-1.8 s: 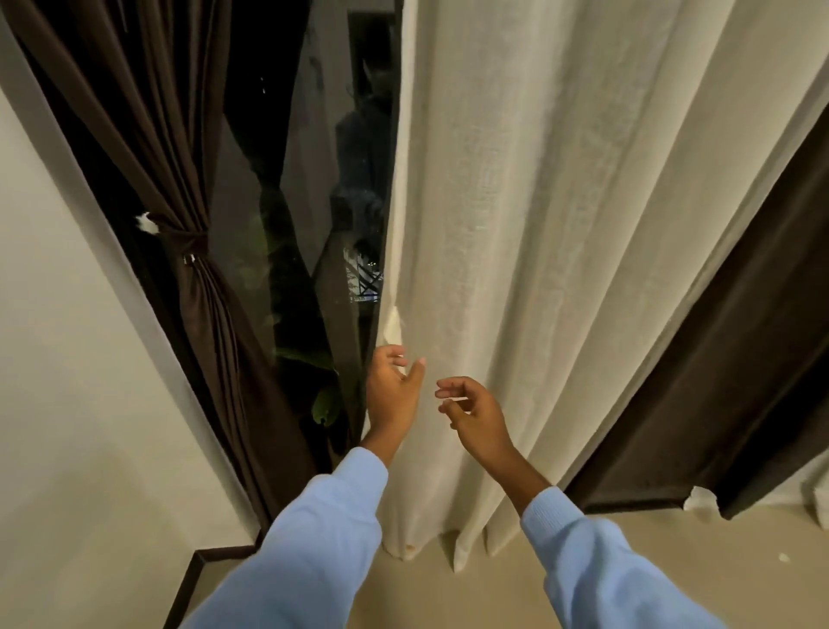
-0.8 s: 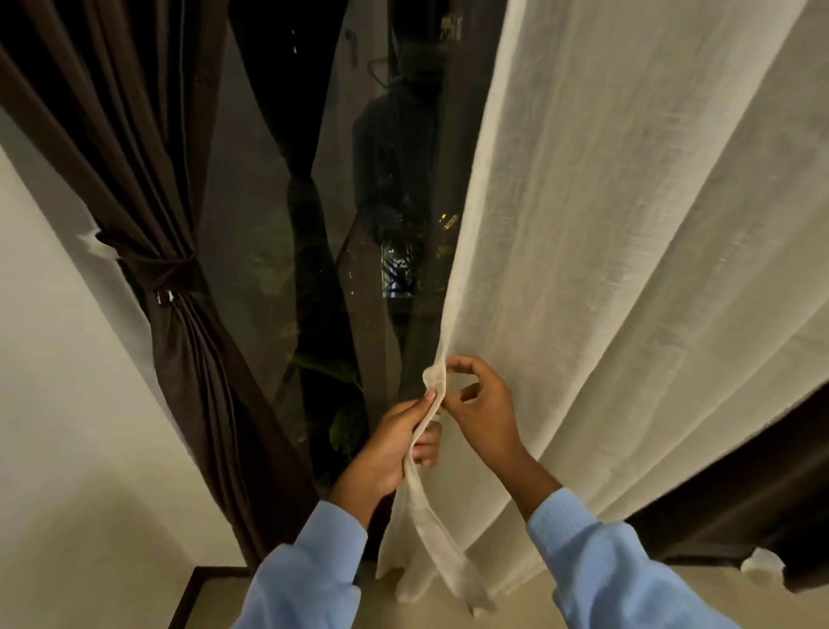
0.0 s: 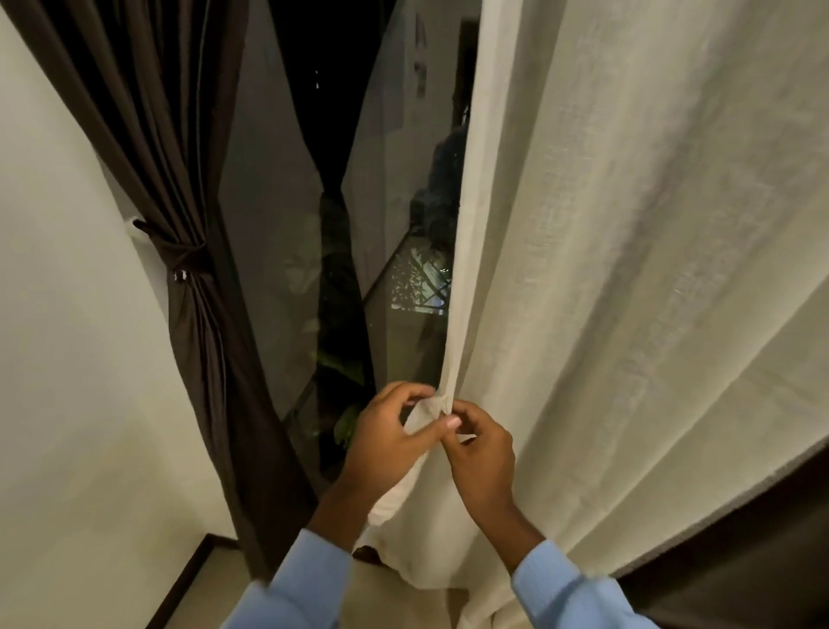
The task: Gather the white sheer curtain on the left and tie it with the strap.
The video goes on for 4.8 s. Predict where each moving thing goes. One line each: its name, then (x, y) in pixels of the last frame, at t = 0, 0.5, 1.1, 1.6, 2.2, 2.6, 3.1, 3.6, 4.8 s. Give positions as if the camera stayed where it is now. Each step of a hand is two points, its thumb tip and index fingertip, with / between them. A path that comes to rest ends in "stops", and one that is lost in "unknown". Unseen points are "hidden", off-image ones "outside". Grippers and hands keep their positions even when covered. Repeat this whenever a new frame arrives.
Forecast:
white sheer curtain: (609, 298) (657, 324) (641, 313) (687, 352) (684, 349) (665, 355) (666, 361) (647, 349) (655, 342)
white fabric strap: (403, 486) (467, 588) (473, 570) (480, 619) (525, 603) hidden hidden hidden (443, 625)
left hand: (452, 419)/(438, 400) (482, 436)/(476, 446) (469, 438)/(472, 430) (511, 461)/(509, 442) (520, 482)/(524, 470) (499, 482)/(489, 492) (501, 480)/(496, 475) (461, 441)/(454, 441) (524, 463)/(515, 464)
right hand: (440, 417)/(437, 406) (533, 475)/(536, 462) (578, 431)/(579, 420) (515, 484)/(524, 475) (536, 480)/(546, 479) (533, 486)/(552, 493) (483, 498)/(485, 493) (595, 448)/(668, 441) (506, 490)/(500, 479)

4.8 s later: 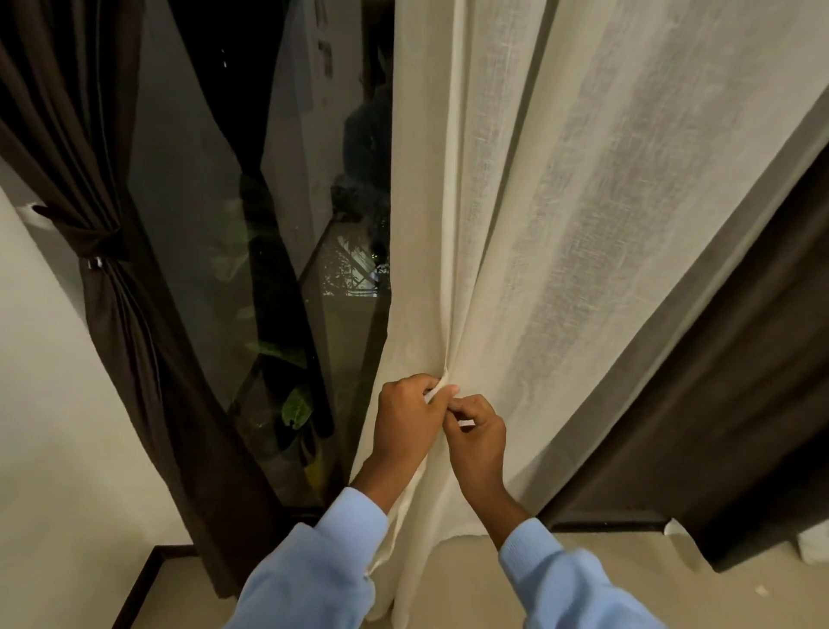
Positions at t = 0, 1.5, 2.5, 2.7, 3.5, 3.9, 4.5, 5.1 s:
white sheer curtain: (538, 272) (593, 251) (549, 258) (550, 265) (573, 285) (589, 280) (562, 271) (578, 272)
white fabric strap: (402, 512) (469, 617) (437, 501) (454, 494) (472, 517) (484, 471) (467, 471) (466, 509)
left hand: (452, 379)/(446, 384) (469, 442)/(457, 437) (442, 382)/(440, 394) (467, 394)/(464, 396) (502, 388)/(493, 396) (482, 367)/(477, 384) (473, 377)/(466, 392) (472, 384)/(459, 343)
right hand: (442, 408)/(436, 399) (536, 391)/(572, 363) (501, 420)/(508, 422) (485, 409)/(488, 399) (487, 411)/(488, 404) (553, 399)/(562, 387) (538, 383)/(582, 361) (547, 442)/(562, 448)

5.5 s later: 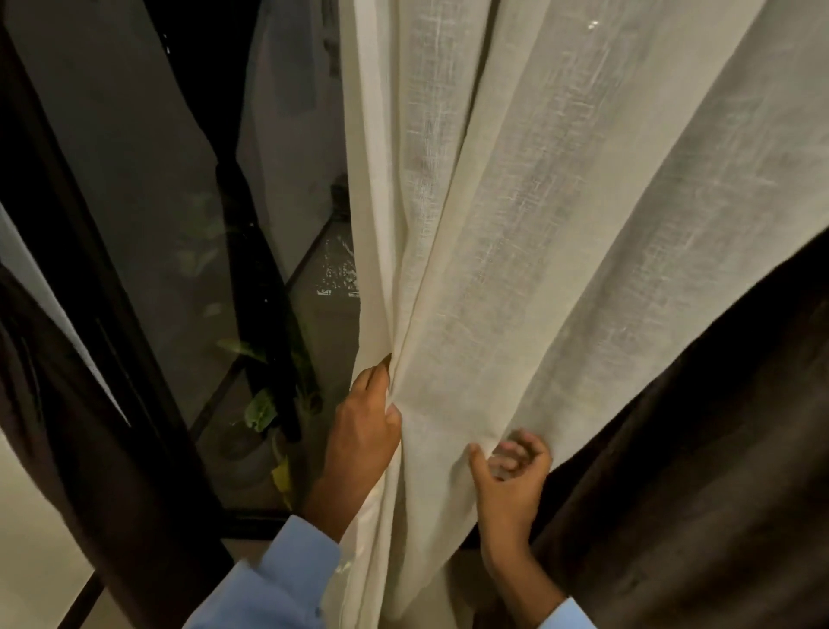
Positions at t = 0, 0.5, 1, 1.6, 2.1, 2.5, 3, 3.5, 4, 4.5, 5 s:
white sheer curtain: (499, 285) (458, 262) (442, 264) (475, 273) (486, 283) (463, 285) (474, 289) (485, 277) (524, 280) (528, 276) (506, 266)
white fabric strap: (360, 538) (315, 564) (325, 575) (337, 588) (338, 598) (340, 606) (374, 580) (407, 589) (480, 557) (515, 603) hidden
left hand: (394, 396)/(390, 363) (357, 405)/(366, 382) (321, 402)/(333, 370) (386, 399)/(385, 356) (396, 424)/(394, 381) (402, 410)/(400, 374) (441, 419)/(437, 427) (438, 413)/(430, 436) (491, 431)/(492, 424) (530, 401)/(534, 450) (492, 387)/(475, 396)
right hand: (470, 444)/(514, 427) (453, 395)/(523, 375) (455, 378)/(469, 365) (408, 448)/(444, 431) (462, 415)/(468, 405) (402, 431)/(413, 420) (414, 438)/(414, 424) (469, 403)/(474, 393) (492, 445)/(481, 419) (468, 458)/(469, 427) (460, 467)/(460, 457)

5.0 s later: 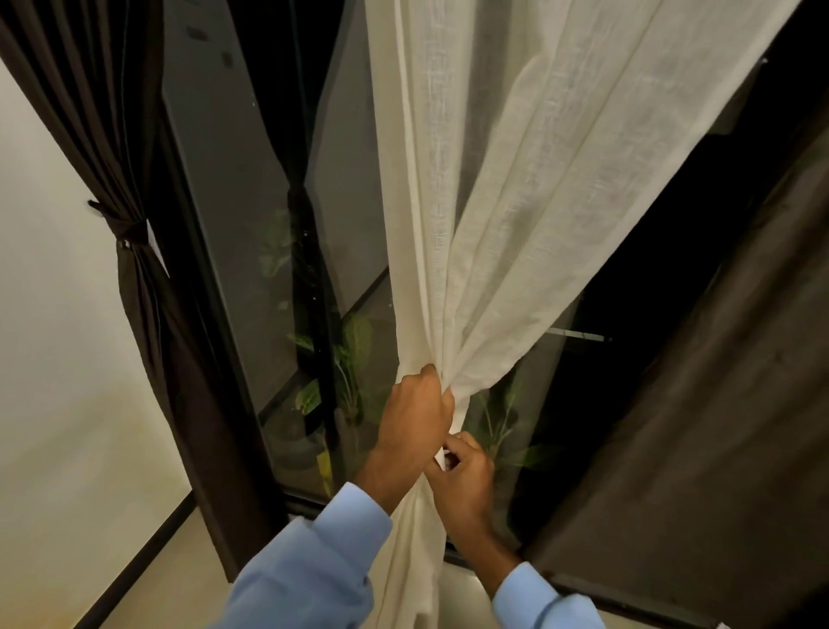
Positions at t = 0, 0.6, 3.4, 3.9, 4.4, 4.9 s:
white sheer curtain: (479, 272) (477, 275) (510, 276) (488, 272) (478, 281) (469, 288)
white fabric strap: hidden hidden (375, 512) (372, 435) (357, 380) (401, 355)
left hand: (449, 377)/(436, 384) (442, 382)/(423, 401) (447, 397)/(436, 416) (456, 393)/(447, 406) (437, 378)/(396, 331) (435, 374)/(427, 365)
right hand: (422, 449)/(424, 441) (435, 440)/(433, 428) (491, 358)/(483, 355) unknown

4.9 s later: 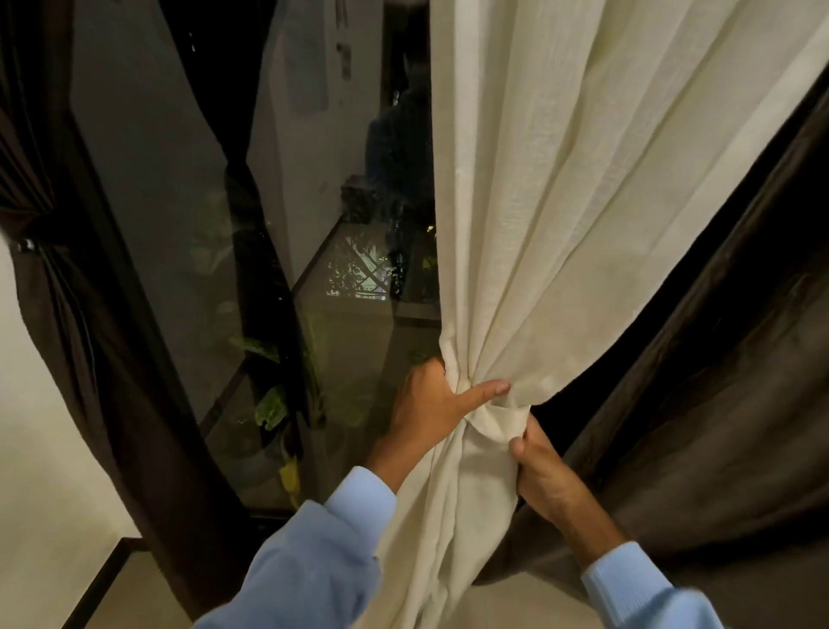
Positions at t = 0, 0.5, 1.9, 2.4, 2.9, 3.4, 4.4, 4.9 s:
white sheer curtain: (531, 285) (553, 286) (547, 302) (549, 284) (547, 289) (551, 276) (541, 274) (563, 269)
white fabric strap: (448, 367) (444, 385) (484, 405) (500, 401) (472, 392) (511, 404) (524, 445) (520, 409)
left hand: (506, 388)/(472, 373) (499, 408)/(458, 379) (491, 412)/(468, 424) (490, 417)/(468, 421) (473, 403)/(465, 402) (509, 427)/(500, 410) (512, 372)/(499, 354) (513, 411)/(519, 372)
right hand: (491, 441)/(478, 391) (488, 407)/(506, 405) (524, 427)/(521, 414) (548, 402)/(550, 392) (489, 412)/(503, 400) (499, 407)/(536, 395) (518, 419)/(519, 399) unknown

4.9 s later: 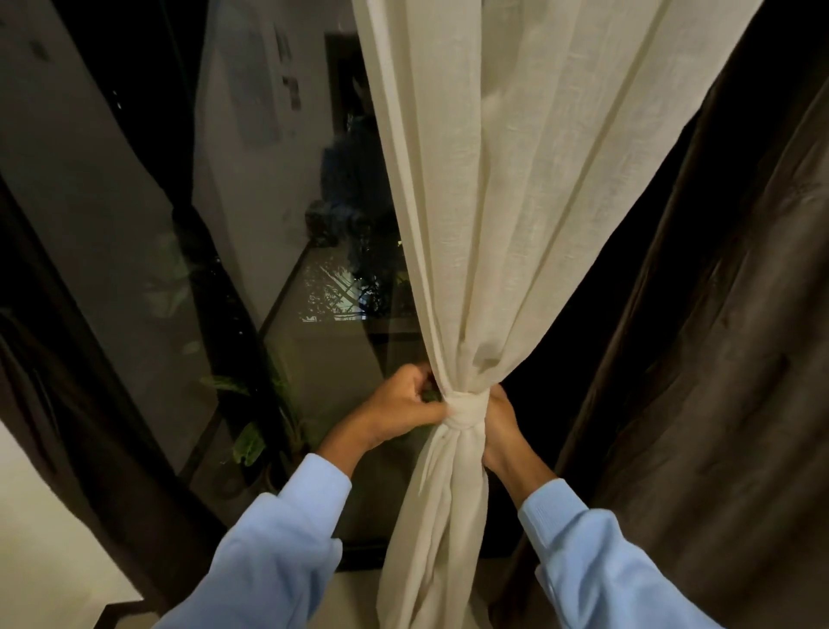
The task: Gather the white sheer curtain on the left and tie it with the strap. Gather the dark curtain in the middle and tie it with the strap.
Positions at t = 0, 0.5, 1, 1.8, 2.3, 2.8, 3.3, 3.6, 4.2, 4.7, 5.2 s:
white sheer curtain: (486, 272) (488, 274) (490, 268) (462, 277) (466, 273) (452, 278) (465, 274) (461, 272) (460, 271) (455, 284) (465, 298)
white fabric strap: (465, 407) (467, 416) (454, 397) (451, 388) (456, 384) (435, 382) (442, 386) (442, 381) (446, 375) stops
left hand: (457, 409)/(462, 372) (431, 393)/(432, 381) (432, 404)/(433, 406) (448, 384)/(452, 347) (437, 377)/(444, 380) (432, 381)/(426, 384) (462, 408)/(453, 355) (455, 419)/(423, 359) (428, 412)/(428, 423) (444, 475)/(433, 482) (638, 568)/(631, 562)

